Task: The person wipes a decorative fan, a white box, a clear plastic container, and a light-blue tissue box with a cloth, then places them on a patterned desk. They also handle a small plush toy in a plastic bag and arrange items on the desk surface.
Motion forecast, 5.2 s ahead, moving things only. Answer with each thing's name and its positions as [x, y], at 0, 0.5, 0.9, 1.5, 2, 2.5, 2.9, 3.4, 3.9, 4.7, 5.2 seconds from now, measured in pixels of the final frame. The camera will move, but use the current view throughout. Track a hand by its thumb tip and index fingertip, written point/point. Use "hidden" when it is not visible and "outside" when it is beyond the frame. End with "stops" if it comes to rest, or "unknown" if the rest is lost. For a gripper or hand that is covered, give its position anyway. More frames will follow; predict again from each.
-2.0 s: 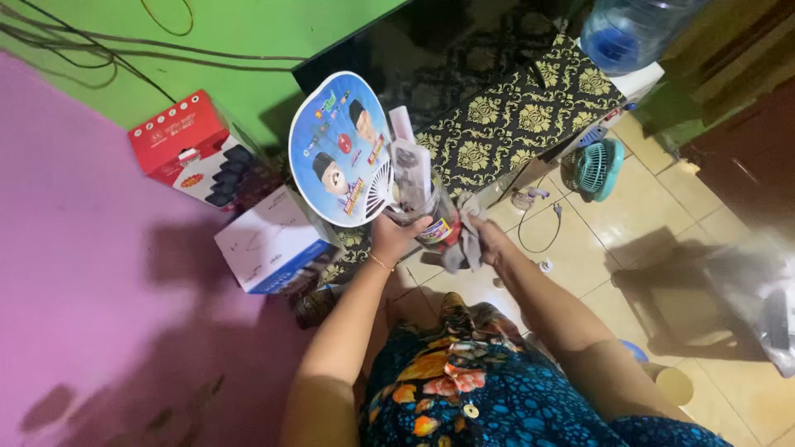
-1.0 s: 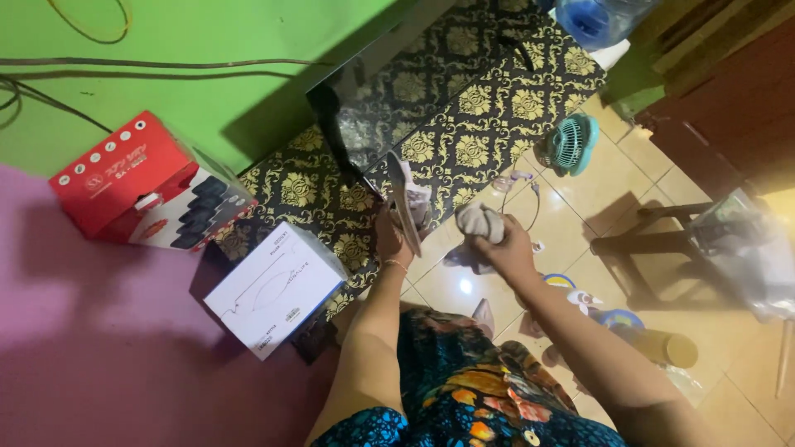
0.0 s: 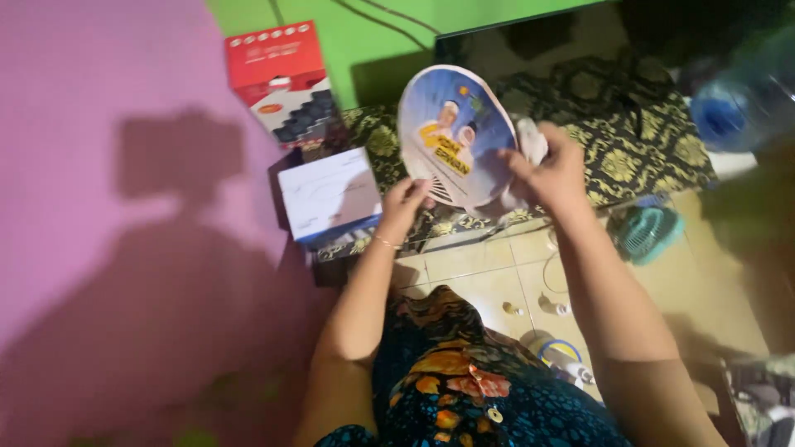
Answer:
blue printed hand fan: [456, 137] [343, 208] [351, 215] [348, 219] [327, 219] [286, 172] [354, 202] [363, 204] [354, 202] [401, 176] [525, 181]
grey cleaning cloth: [527, 151] [337, 212] [336, 180] [352, 172] [372, 181] [370, 147] [323, 233] [334, 211] [361, 204] [454, 176] [574, 239]
clear jar holding a photo card: [485, 200] [469, 209] stops
left hand: [427, 185]/[430, 185] [349, 240]/[353, 244] [355, 247]/[360, 249] [348, 255]/[343, 265] [350, 264]/[319, 236] [307, 243]/[298, 228] [344, 261]/[352, 260] [351, 252]/[349, 250] [348, 248]/[355, 261] [370, 229]/[371, 211] [464, 215]/[478, 196]
right hand: [506, 159]/[516, 145] [347, 235]/[337, 201] [340, 190]/[335, 154] [347, 181]/[346, 176] [378, 196]/[389, 175] [381, 134]/[383, 121] [317, 269]/[304, 244] [338, 228]/[327, 212] [351, 226]/[343, 198] [482, 167]/[476, 166] [568, 177]/[559, 189]

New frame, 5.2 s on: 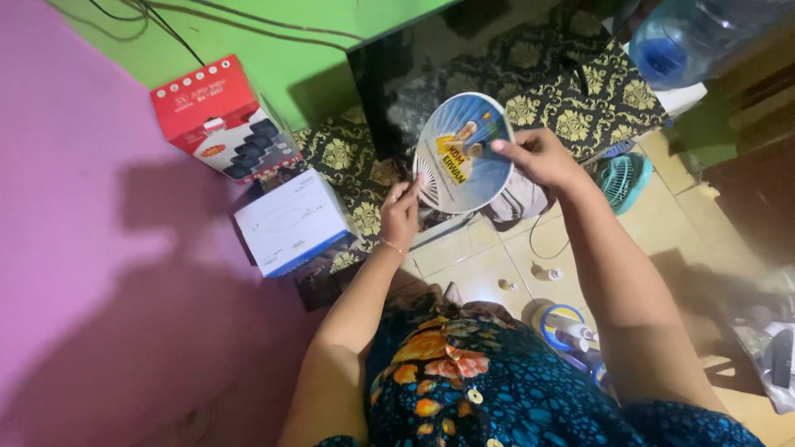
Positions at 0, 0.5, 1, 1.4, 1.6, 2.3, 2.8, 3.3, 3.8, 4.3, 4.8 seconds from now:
blue printed hand fan: [463, 153] [453, 139] [450, 124] [429, 134] [412, 149] [408, 151] [398, 150] [390, 157] [388, 171] [390, 162] [410, 162]
grey cleaning cloth: [519, 201] [495, 185] [483, 175] [456, 185] [440, 194] [442, 196] [461, 208] [472, 214] [465, 216] [454, 225] [454, 223]
left hand: [413, 197]/[422, 176] [388, 200]/[387, 179] [389, 206]/[391, 185] [390, 203]/[391, 186] [392, 204]/[392, 188] [405, 215]/[391, 189] [376, 190]/[378, 198] [365, 197]/[370, 201] [383, 217]/[376, 218] [408, 220]/[397, 212] [406, 197]/[401, 213]
right hand: [502, 141]/[498, 155] [469, 149]/[477, 148] [461, 139]/[470, 137] [436, 148]/[448, 154] [419, 169]/[430, 164] [414, 156]/[427, 156] [439, 172]/[437, 161] [452, 185]/[454, 175] [448, 189]/[453, 186] [433, 192]/[450, 199] [436, 194]/[442, 197]

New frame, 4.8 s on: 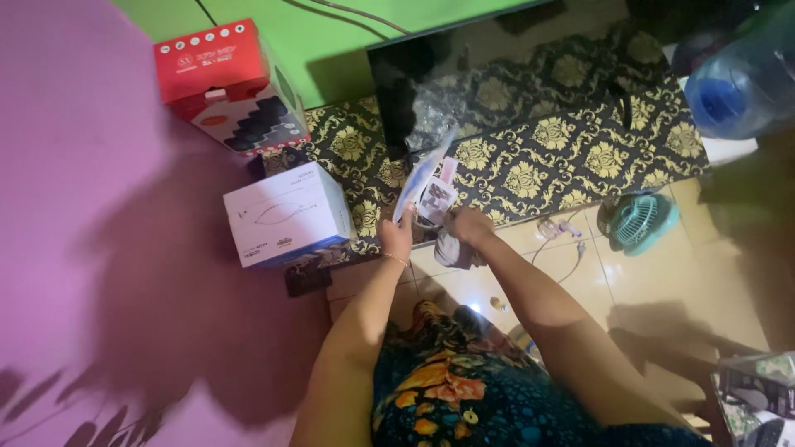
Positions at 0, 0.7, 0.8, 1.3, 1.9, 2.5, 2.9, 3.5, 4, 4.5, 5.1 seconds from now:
blue printed hand fan: [424, 174] [396, 179] [383, 186] [336, 201] [272, 164] [390, 48] [423, 24] [432, 37] [442, 29] outside outside
grey cleaning cloth: [455, 250] [444, 252] [442, 256] [425, 263] [411, 262] [419, 221] [423, 212] [433, 223] [437, 223] [428, 217] [253, 242]
clear jar holding a photo card: [434, 206] [430, 207] [429, 208] [400, 216] [357, 199] [422, 115] [442, 96] [449, 98] [454, 96] [404, 82] [404, 82]
white and blue kettle box: [287, 216] [287, 216] [287, 216] [287, 216] [287, 216] [287, 216] [287, 216] [287, 216] [287, 216] [287, 216] [283, 244]
left hand: [411, 211]/[402, 225] [418, 226]/[409, 215] [421, 224]/[410, 216] [389, 228]/[384, 212] [345, 197]/[343, 179] [407, 130]/[405, 113] [429, 104]/[428, 94] [441, 106]/[438, 87] [442, 110]/[437, 91] [378, 115]/[374, 88] [240, 245]/[210, 230]
right hand: [443, 216]/[449, 218] [437, 213]/[450, 225] [435, 215]/[445, 225] [413, 224]/[419, 228] [405, 224]/[406, 213] [417, 198]/[424, 184] [419, 195]/[430, 174] [434, 193]/[439, 185] [442, 195]/[445, 185] [429, 188]/[435, 182] [246, 245]/[241, 208]

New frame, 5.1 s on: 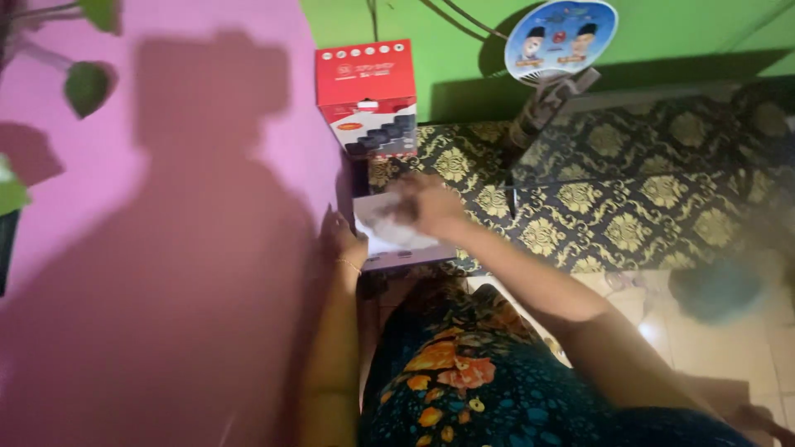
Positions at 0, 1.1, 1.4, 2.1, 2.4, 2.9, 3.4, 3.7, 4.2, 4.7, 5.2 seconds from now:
grey cleaning cloth: [395, 220] [488, 216] [492, 249] [497, 232] [512, 211] [518, 176] [517, 162] [518, 150] [502, 164] [502, 154] [491, 180]
white and blue kettle box: [400, 233] [403, 217] [418, 208] [453, 189] [482, 162] [489, 137] [483, 125] [482, 117] [471, 124] [467, 122] [457, 104]
left hand: [355, 228]/[337, 209] [369, 232]/[367, 231] [387, 229]/[387, 229] [414, 196]/[407, 195] [439, 162]/[433, 159] [449, 142]/[446, 146] [447, 132]/[445, 132] [447, 129]/[442, 123] [439, 133]/[443, 140] [436, 134]/[435, 140] [450, 171]/[447, 171]
right hand: [392, 220]/[390, 189] [497, 228]/[501, 200] [478, 222]/[492, 220] [489, 216]/[514, 211] [507, 205]/[537, 195] [516, 169]/[535, 155] [510, 155]/[514, 168] [514, 142]/[541, 124] [497, 159]/[497, 169] [497, 147]/[522, 126] [491, 181]/[505, 164]

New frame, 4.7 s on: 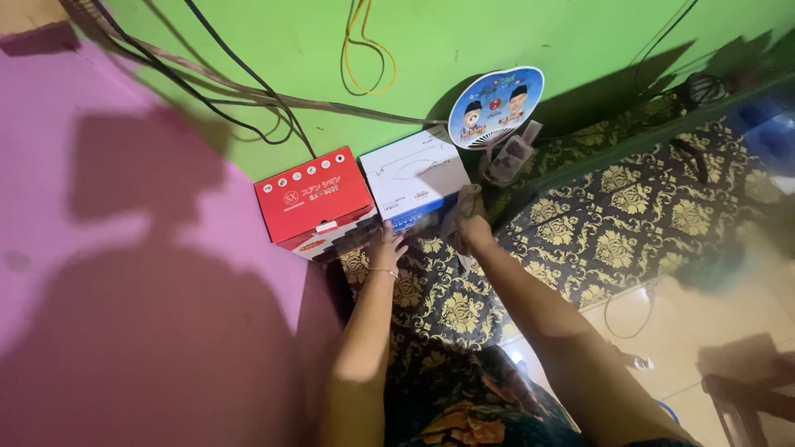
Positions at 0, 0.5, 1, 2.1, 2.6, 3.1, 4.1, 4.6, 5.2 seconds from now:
grey cleaning cloth: [462, 217] [462, 264] [540, 336] outside outside outside outside outside outside
white and blue kettle box: [415, 181] [406, 157] stops
left hand: [388, 220]/[389, 219] [415, 256]/[412, 250] [515, 297]/[540, 314] outside outside outside outside outside outside
right hand: [455, 212]/[472, 183] [463, 268]/[470, 242] [563, 344]/[566, 327] outside outside outside outside outside outside

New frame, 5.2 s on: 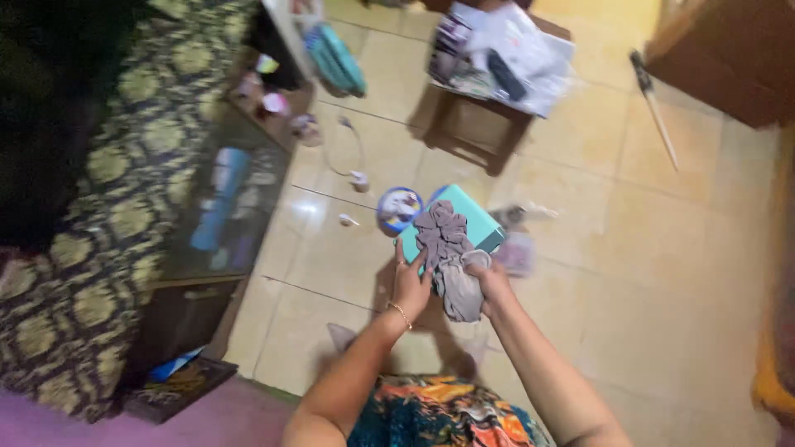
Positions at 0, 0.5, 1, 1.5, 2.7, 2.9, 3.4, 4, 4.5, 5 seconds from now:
grey cleaning cloth: [461, 287] [242, 255] [154, 237] [163, 235] [144, 222] [151, 222] [263, 234] [503, 300] [531, 280] [523, 269]
light-blue tissue box with scrunchie on top: [450, 231] [219, 206] [142, 199] [138, 204] [148, 175] [137, 180] [112, 191] [112, 191] hidden hidden
left hand: [431, 270]/[427, 248] [201, 255]/[187, 235] [124, 243]/[107, 225] [118, 240]/[76, 226] [103, 210]/[88, 190] [92, 211]/[58, 193] [226, 212]/[206, 186] [461, 276]/[461, 255] [498, 268]/[492, 254] [481, 260]/[475, 253]
right hand: [466, 269]/[467, 256] [236, 232]/[235, 223] [142, 218]/[143, 214] [154, 220]/[155, 212] [126, 216]/[135, 175] [135, 215]/[146, 176] [254, 223]/[268, 188] [504, 291]/[516, 267] [535, 268]/[552, 261] [526, 261]/[544, 255]

